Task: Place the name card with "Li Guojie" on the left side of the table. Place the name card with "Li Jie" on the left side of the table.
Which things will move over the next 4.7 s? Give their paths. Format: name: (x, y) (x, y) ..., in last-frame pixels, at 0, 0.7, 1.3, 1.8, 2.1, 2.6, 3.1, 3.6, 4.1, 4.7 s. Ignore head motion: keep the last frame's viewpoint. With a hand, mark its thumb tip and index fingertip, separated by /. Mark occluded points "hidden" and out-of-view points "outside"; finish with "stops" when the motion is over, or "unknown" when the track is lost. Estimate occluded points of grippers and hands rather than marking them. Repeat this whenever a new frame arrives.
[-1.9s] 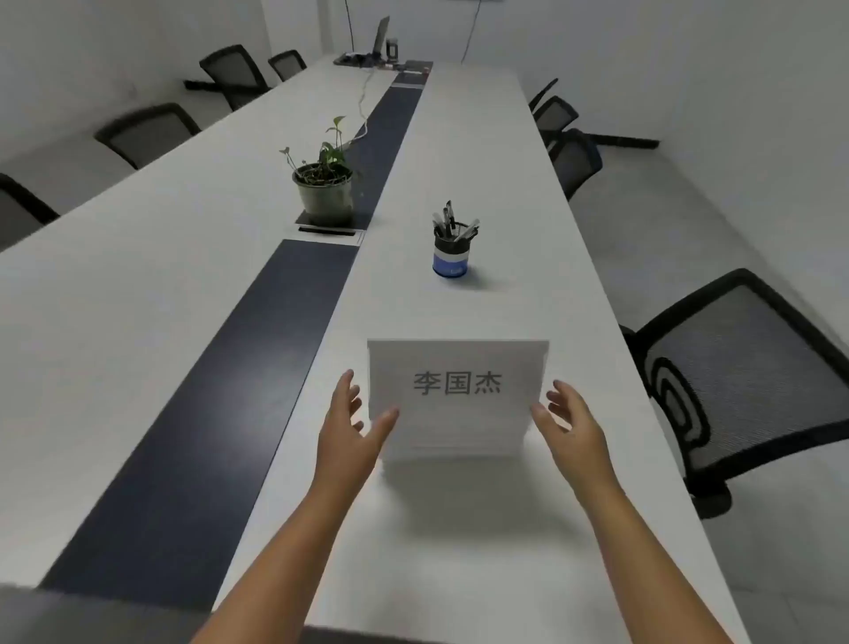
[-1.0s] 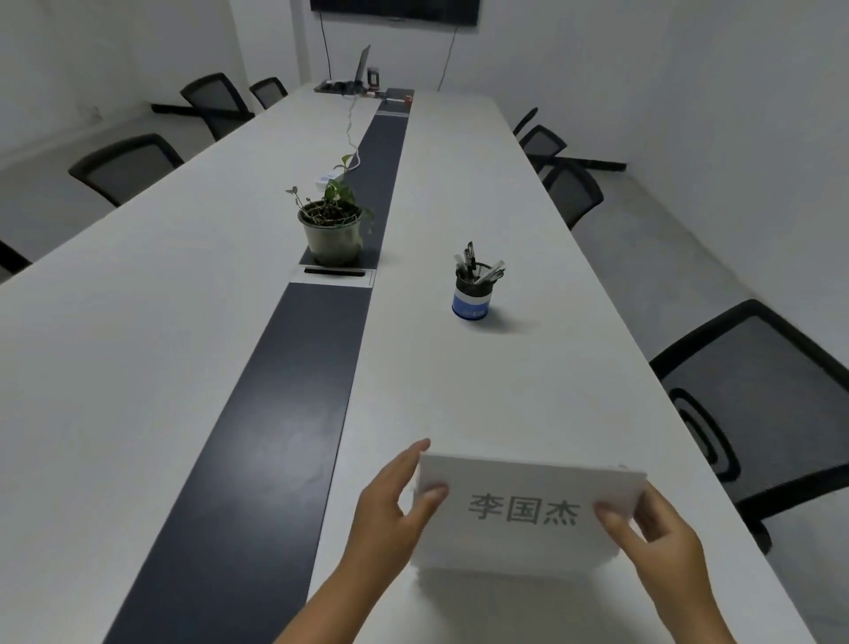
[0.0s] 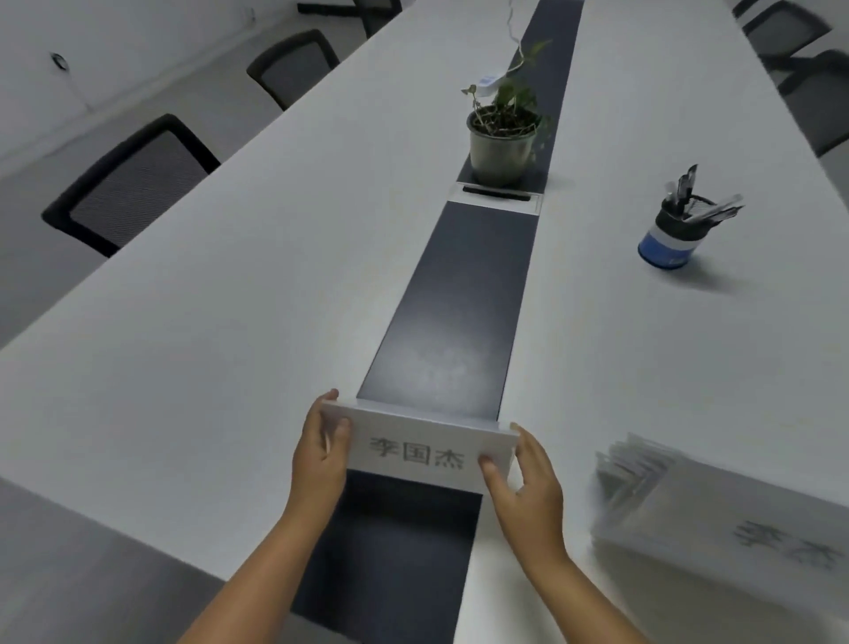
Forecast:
white name card 李国杰 (Li Guojie): (418, 450) (418, 424) (421, 414) (422, 413) (423, 411) (428, 399) (428, 399) (415, 394) stops
white name card 李杰 (Li Jie): (763, 538) (763, 538) (763, 538) (763, 538) (763, 538) (763, 538) (763, 538) (763, 538) (763, 538) (733, 524)
stack of white name cards: (730, 531) (730, 531) (730, 531) (730, 531) (730, 531) (730, 531) (730, 531) (730, 531) (730, 531) (692, 520)
left hand: (349, 415)/(340, 384) (353, 396)/(353, 361) (357, 385)/(360, 349) (354, 387)/(361, 352) (356, 384)/(356, 347) (362, 366)/(367, 333) (362, 368)/(362, 335) (375, 441)/(364, 400) (681, 542)/(652, 451) (716, 546)/(635, 450)
right hand: (480, 457)/(498, 418) (473, 433)/(489, 402) (476, 426)/(490, 395) (477, 425)/(494, 392) (476, 429)/(496, 395) (483, 419)/(489, 402) (489, 423)/(489, 421) (516, 476)/(530, 454) outside outside

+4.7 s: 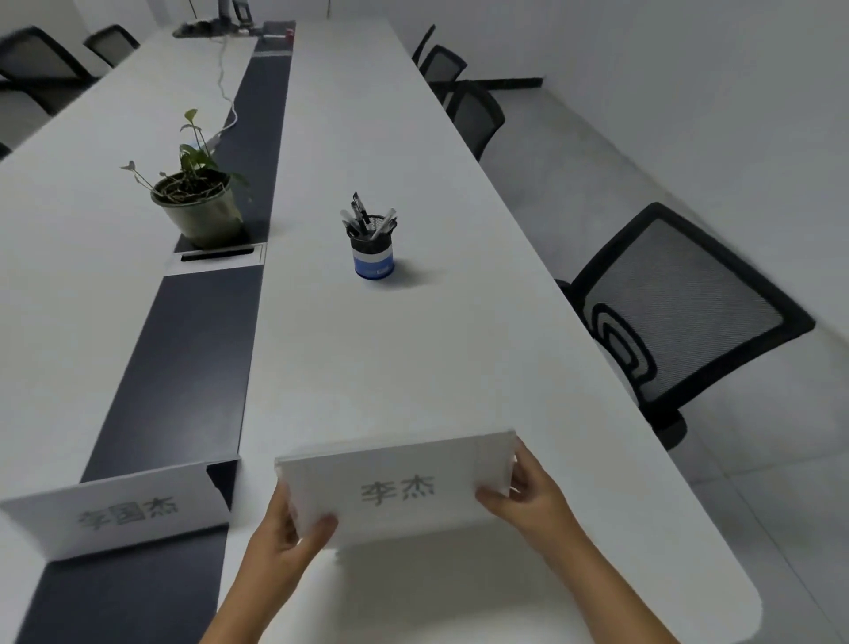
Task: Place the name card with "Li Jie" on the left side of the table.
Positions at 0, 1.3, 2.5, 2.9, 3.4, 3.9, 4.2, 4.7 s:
white name card 李杰 (Li Jie): (398, 489) outside (750, 177) (660, 144) (576, 139) (479, 144) (445, 161) (433, 148)
stack of white name cards: (398, 494) outside (721, 210) (638, 180) (554, 185) (455, 192) (426, 211) (408, 214)
left hand: (349, 527)/(318, 464) outside (767, 166)/(710, 174) (682, 139)/(627, 159) (610, 128)/(573, 163) (502, 151)/(484, 154) (472, 159)/(445, 180) (448, 140)/(428, 151)
right hand: (474, 497)/(487, 431) outside (790, 165)/(757, 167) (696, 122)/(659, 130) (588, 113)/(557, 119) (492, 126)/(461, 135) (453, 143)/(425, 143) (430, 145)/(413, 121)

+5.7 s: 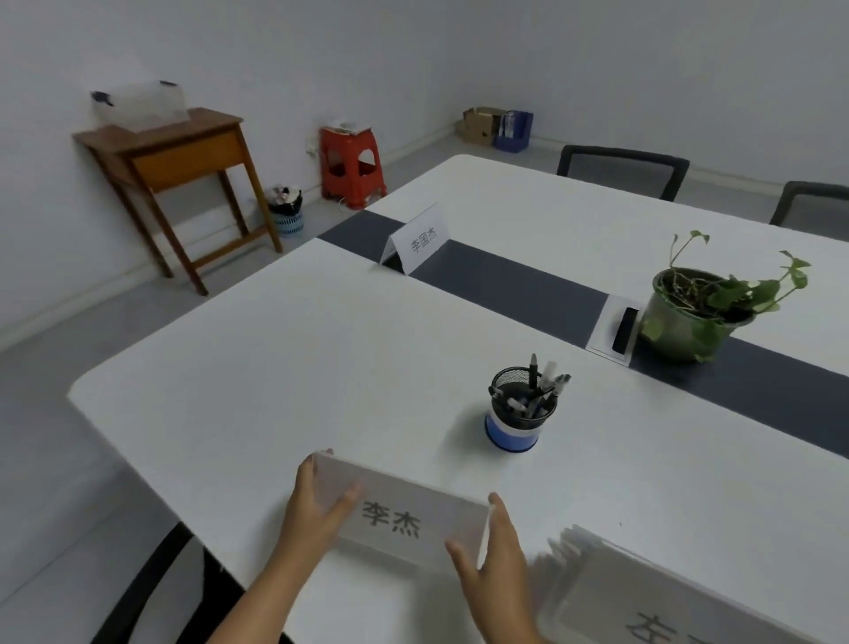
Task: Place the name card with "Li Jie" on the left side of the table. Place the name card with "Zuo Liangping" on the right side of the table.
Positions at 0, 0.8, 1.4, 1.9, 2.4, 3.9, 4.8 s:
white name card 李杰 (Li Jie): (395, 517) (382, 458) (389, 439) (388, 432) (388, 431) (382, 427) (382, 427)
white name card 左亮平 (Zuo Liangping): (690, 611) hidden hidden hidden hidden outside outside
left hand: (359, 484)/(338, 449) (360, 461)/(324, 422) (361, 441)/(330, 409) (360, 438)/(326, 408) (361, 439)/(329, 408) (649, 600)/(689, 573) outside
right hand: (447, 537)/(489, 484) (408, 508)/(456, 467) (422, 481)/(461, 456) (424, 470)/(462, 442) (424, 469)/(463, 442) outside outside

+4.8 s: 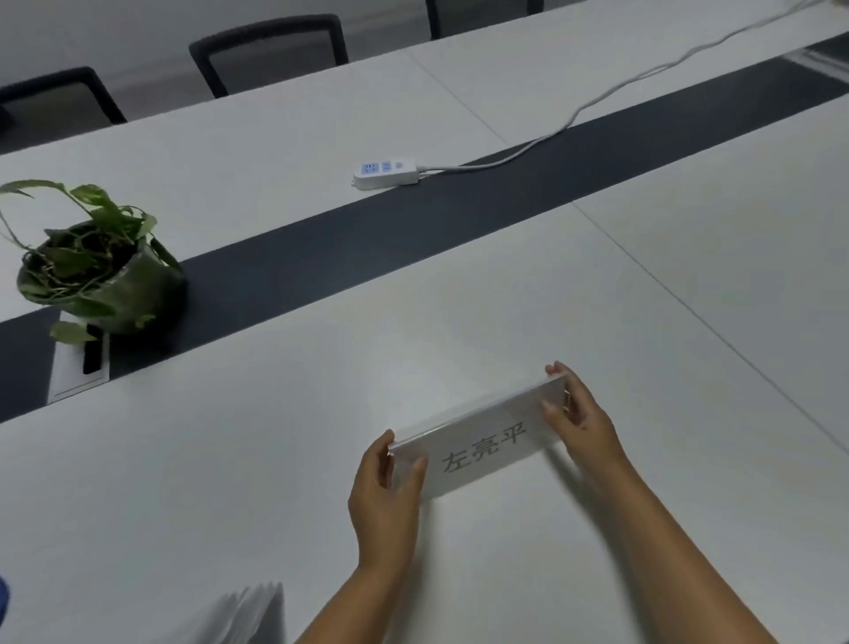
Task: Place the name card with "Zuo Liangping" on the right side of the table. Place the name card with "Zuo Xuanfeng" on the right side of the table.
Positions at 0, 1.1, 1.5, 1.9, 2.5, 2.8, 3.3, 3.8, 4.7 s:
white name card 左亮平 (Zuo Liangping): (482, 444) (482, 405) (474, 414) (465, 412) stops
stack of white name cards: (232, 621) (232, 621) (232, 621) (232, 621) (232, 621) (232, 621) outside outside outside
left hand: (423, 458)/(395, 426) (418, 457)/(427, 458) (409, 466)/(416, 464) (400, 469)/(407, 467) (386, 513)/(372, 485) outside outside outside outside
right hand: (539, 399)/(547, 361) (537, 398)/(550, 383) (530, 405)/(540, 391) (523, 401)/(534, 385) (527, 426)/(544, 397) (443, 541)/(436, 520) outside outside outside

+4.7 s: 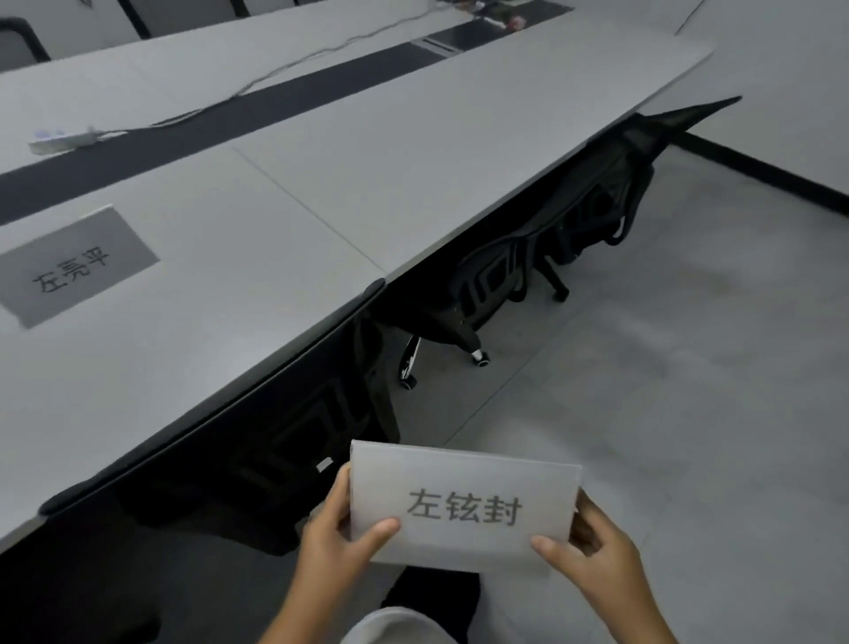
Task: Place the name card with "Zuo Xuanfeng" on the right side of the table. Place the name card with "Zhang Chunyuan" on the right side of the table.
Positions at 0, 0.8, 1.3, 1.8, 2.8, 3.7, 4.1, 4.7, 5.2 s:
white name card 左铉封 (Zuo Xuanfeng): (464, 506) (438, 148) (314, 170) (271, 149) (420, 106) (409, 125) stops
stack of white name cards: (464, 511) (428, 198) (320, 226) (283, 231) stops
left hand: (399, 515)/(371, 452) (417, 170)/(382, 139) (298, 197)/(246, 195) (234, 171)/(204, 151) (389, 112)/(367, 100) (380, 143)/(383, 153) (384, 145)/(384, 159) (385, 143)/(384, 159) (379, 170)/(376, 170)
right hand: (533, 539)/(555, 466) (477, 154)/(471, 115) (348, 159)/(331, 139) (299, 142)/(286, 109) (445, 99)/(443, 81) (438, 136)/(442, 132) (437, 135)/(442, 128) (438, 134)/(444, 125) (425, 157)/(427, 149)

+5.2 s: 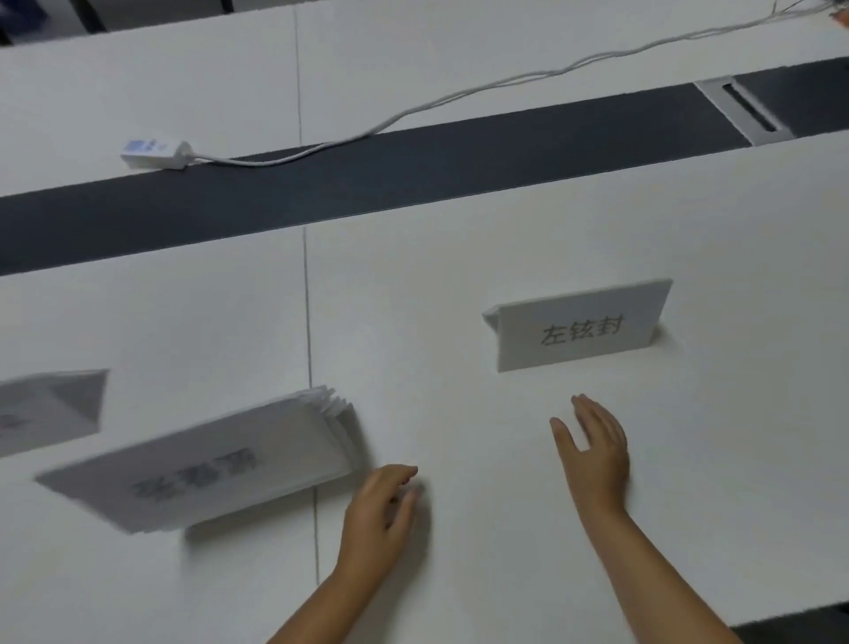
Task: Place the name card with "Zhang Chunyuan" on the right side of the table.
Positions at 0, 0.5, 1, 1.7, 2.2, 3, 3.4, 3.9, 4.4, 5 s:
stack of white name cards: (199, 467) (199, 467) (237, 466) outside outside outside outside outside outside outside
left hand: (415, 490)/(420, 469) (127, 539)/(75, 520) (127, 548)/(99, 475) outside outside outside outside outside outside outside
right hand: (550, 425)/(567, 400) (271, 477)/(302, 399) (271, 510)/(295, 417) outside unknown

